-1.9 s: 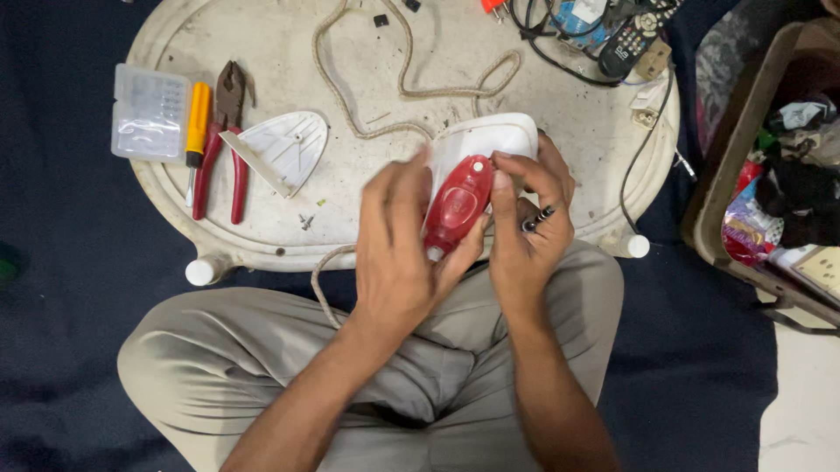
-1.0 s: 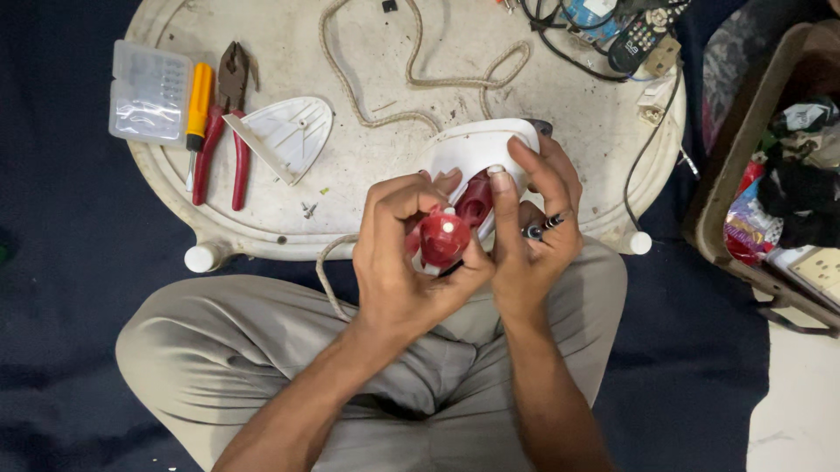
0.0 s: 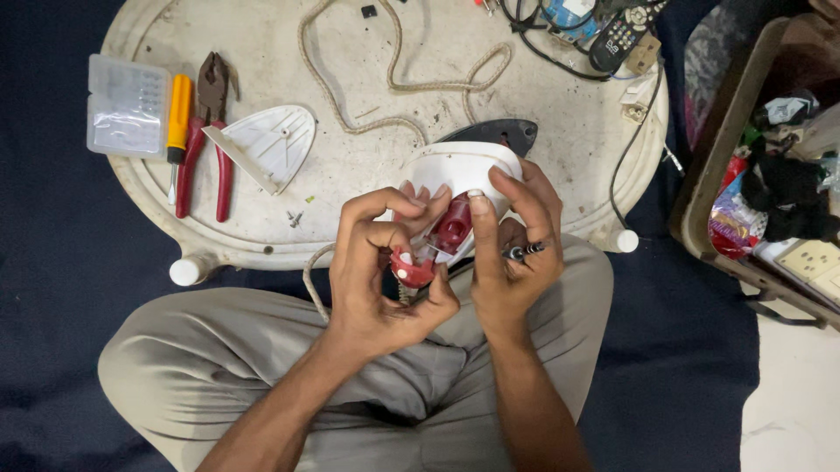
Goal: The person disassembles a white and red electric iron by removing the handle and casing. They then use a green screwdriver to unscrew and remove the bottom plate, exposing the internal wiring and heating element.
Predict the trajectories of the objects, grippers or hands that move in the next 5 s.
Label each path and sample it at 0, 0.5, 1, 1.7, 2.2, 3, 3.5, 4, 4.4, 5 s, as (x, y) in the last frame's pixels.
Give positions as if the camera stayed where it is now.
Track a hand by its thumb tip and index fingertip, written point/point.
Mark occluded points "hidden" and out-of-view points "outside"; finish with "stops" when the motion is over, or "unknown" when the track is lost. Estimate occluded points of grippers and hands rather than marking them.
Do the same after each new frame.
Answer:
white and red iron body: (449, 199) (451, 206) (444, 203) (466, 172) (468, 162) (469, 160) (477, 152) (472, 150) (471, 153) (465, 149)
red iron handle cover: (411, 267) (394, 254) (403, 228) (483, 172) (491, 154) (494, 143) (492, 135) (489, 131) (491, 131) (484, 123)
green screwdriver with black and silver shaft: (521, 250) (515, 267) (510, 261) (561, 198) (547, 197) (548, 195) (548, 189) (535, 183) (538, 184) (527, 182)
left hand: (442, 265)/(408, 245) (425, 260)/(394, 214) (432, 243)/(412, 186) (454, 245)/(434, 193) (448, 237)/(437, 196) (450, 211)/(437, 189) (454, 198)/(429, 199) (458, 203)/(434, 190) (459, 214)/(423, 192) (451, 181)/(426, 191)
right hand: (481, 200)/(496, 177) (461, 220)/(487, 199) (457, 211)/(481, 189) (532, 145)/(555, 108) (495, 160)/(535, 116) (485, 157)/(539, 113) (479, 155)/(535, 117) (457, 158)/(534, 112) (460, 155)/(534, 109) (453, 151)/(517, 111)

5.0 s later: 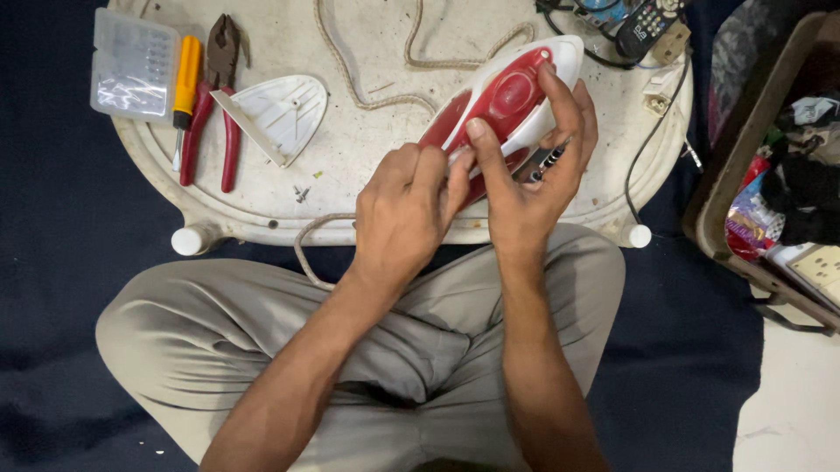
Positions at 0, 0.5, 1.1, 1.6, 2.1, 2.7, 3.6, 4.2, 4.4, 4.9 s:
white and red iron body: (483, 128) (479, 131) (479, 129) (480, 129) (463, 147) (446, 143) (451, 143) (472, 148) (470, 148) (467, 134)
red iron handle cover: (504, 102) (496, 105) (499, 103) (498, 104) (475, 113) (448, 87) (458, 80) (492, 82) (487, 85) (480, 79)
green screwdriver with black and silver shaft: (545, 165) (540, 167) (539, 166) (537, 169) (517, 166) (478, 188) (475, 188) (488, 203) stops
left hand: (467, 161)/(441, 171) (458, 157)/(433, 173) (458, 165)/(433, 171) (459, 176)/(434, 178) (454, 171)/(420, 147) (450, 142)/(433, 124) (451, 129)/(450, 101) (471, 155)/(493, 108) (473, 153)/(482, 116) (479, 159)/(480, 127)
right hand: (470, 131)/(539, 90) (462, 135)/(532, 95) (465, 132)/(533, 90) (465, 131)/(526, 94) (464, 130)/(481, 105) (455, 158)/(445, 115) (413, 196)/(475, 102) (432, 206)/(503, 118) (429, 191)/(506, 115) (448, 171)/(490, 108)

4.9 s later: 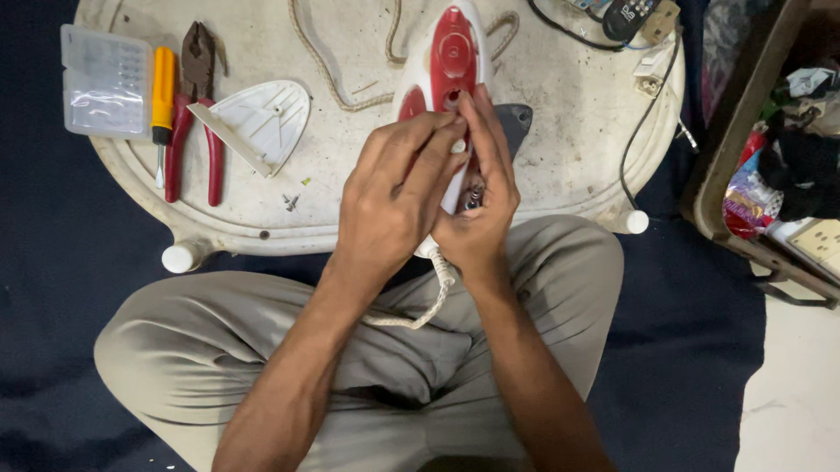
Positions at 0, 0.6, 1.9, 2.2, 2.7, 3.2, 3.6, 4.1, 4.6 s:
white and red iron body: (444, 128) (455, 143) (435, 115) (440, 111) (441, 108) (433, 107) (442, 102) stops
red iron handle cover: (453, 68) (466, 81) (419, 73) (418, 73) (398, 79) (373, 82) (355, 98) (340, 104) (335, 108)
green screwdriver with black and silver shaft: (472, 199) (463, 198) (436, 208) (430, 206) (418, 220) (412, 218) (416, 222) (422, 225) (425, 225)
left hand: (458, 155)/(455, 121) (460, 151)/(448, 104) (428, 127)/(401, 137) (419, 127)/(391, 158) (390, 116)/(349, 129) (408, 109)/(362, 99) (395, 135)/(353, 106) (376, 145)/(349, 118) (373, 142)/(350, 121)
right hand: (428, 168)/(466, 99) (402, 172)/(503, 102) (389, 183)/(472, 133) (385, 178)/(467, 129) (371, 190)/(447, 131) (375, 188)/(441, 126) (378, 192)/(437, 131) (390, 190)/(441, 134) (393, 195)/(440, 132)

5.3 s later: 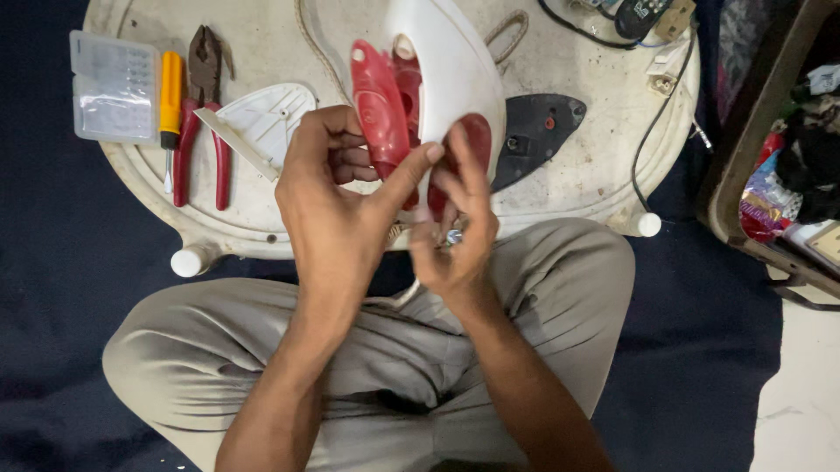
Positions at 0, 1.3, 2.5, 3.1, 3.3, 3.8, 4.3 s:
white and red iron body: (444, 102) (484, 154) (453, 144) (438, 150) (436, 150) (428, 153) (430, 160)
red iron handle cover: (379, 109) (456, 194) (404, 225) (372, 245) (365, 244) (352, 246) (354, 248)
green screwdriver with black and silver shaft: (453, 236) (537, 199) (528, 178) (516, 181) (516, 181) (504, 189) (502, 200)
left hand: (430, 150)/(372, 121) (450, 235)/(427, 157) (435, 202)/(405, 212) (395, 238)/(359, 222) (392, 243)/(355, 219) (382, 248)/(348, 220) (380, 249)/(346, 222)
right hand: (417, 210)/(466, 134) (498, 146)/(538, 127) (450, 132)/(489, 120) (428, 143)/(473, 127) (431, 141)/(475, 131) (421, 157)/(473, 138) (418, 165)/(468, 144)

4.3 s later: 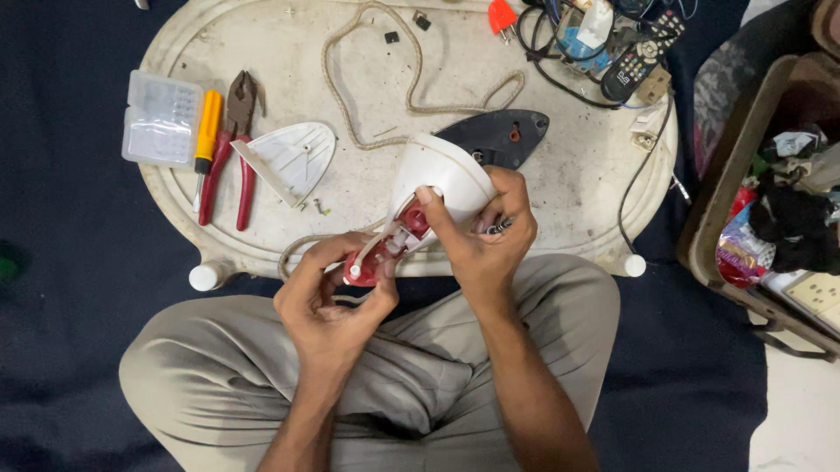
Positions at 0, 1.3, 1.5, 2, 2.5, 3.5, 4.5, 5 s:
white and red iron body: (436, 190) (432, 206) (430, 209) (434, 207) (437, 192) (435, 190) (439, 182) (435, 179)
red iron handle cover: (366, 264) (390, 249) (387, 255) (396, 248) (413, 219) (413, 211) (416, 192) (402, 193)
green screwdriver with black and silver shaft: (497, 227) (508, 257) (501, 268) (506, 267) (520, 240) (510, 234) (518, 232) (534, 232)
left hand: (389, 266)/(361, 240) (423, 259)/(389, 225) (421, 271)/(389, 233) (427, 261)/(398, 210) (424, 245)/(394, 189) (429, 217)/(406, 181) (426, 201)/(413, 158) (459, 240)/(353, 200)
right hand: (425, 194)/(469, 178) (466, 212)/(477, 190) (464, 220)/(474, 200) (470, 219)/(485, 195) (468, 200)/(488, 174) (461, 198)/(479, 171) (468, 191)/(485, 165) (470, 194)/(487, 175)

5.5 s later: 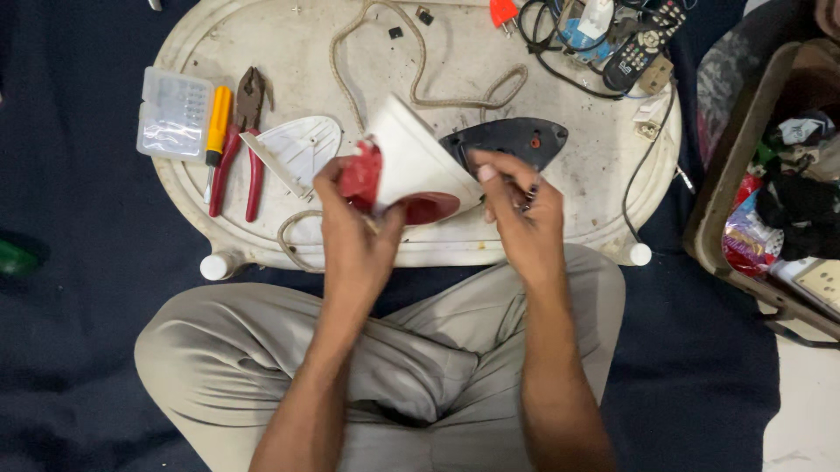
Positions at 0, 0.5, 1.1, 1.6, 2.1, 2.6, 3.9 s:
white and red iron body: (412, 170) (395, 158) (360, 162) (359, 183) (375, 179) (395, 174) (438, 173)
red iron handle cover: (360, 178) (333, 157) hidden hidden (263, 102) (313, 120) (406, 117)
green screwdriver with black and silver shaft: (525, 199) (507, 195) (571, 205) (527, 235) (497, 265) (462, 254) (499, 255)
left hand: (404, 202)/(344, 153) (466, 225)/(400, 190) (418, 211)/(393, 184) (383, 251)/(372, 192) (367, 236)/(363, 180) (408, 245)/(380, 175) (424, 248)/(415, 172)
right hand: (483, 173)/(478, 157) (453, 192)/(462, 173) (544, 162)/(531, 154) (474, 199)/(500, 171) (444, 233)/(459, 217) (392, 204)/(403, 177) (470, 198)/(483, 183)

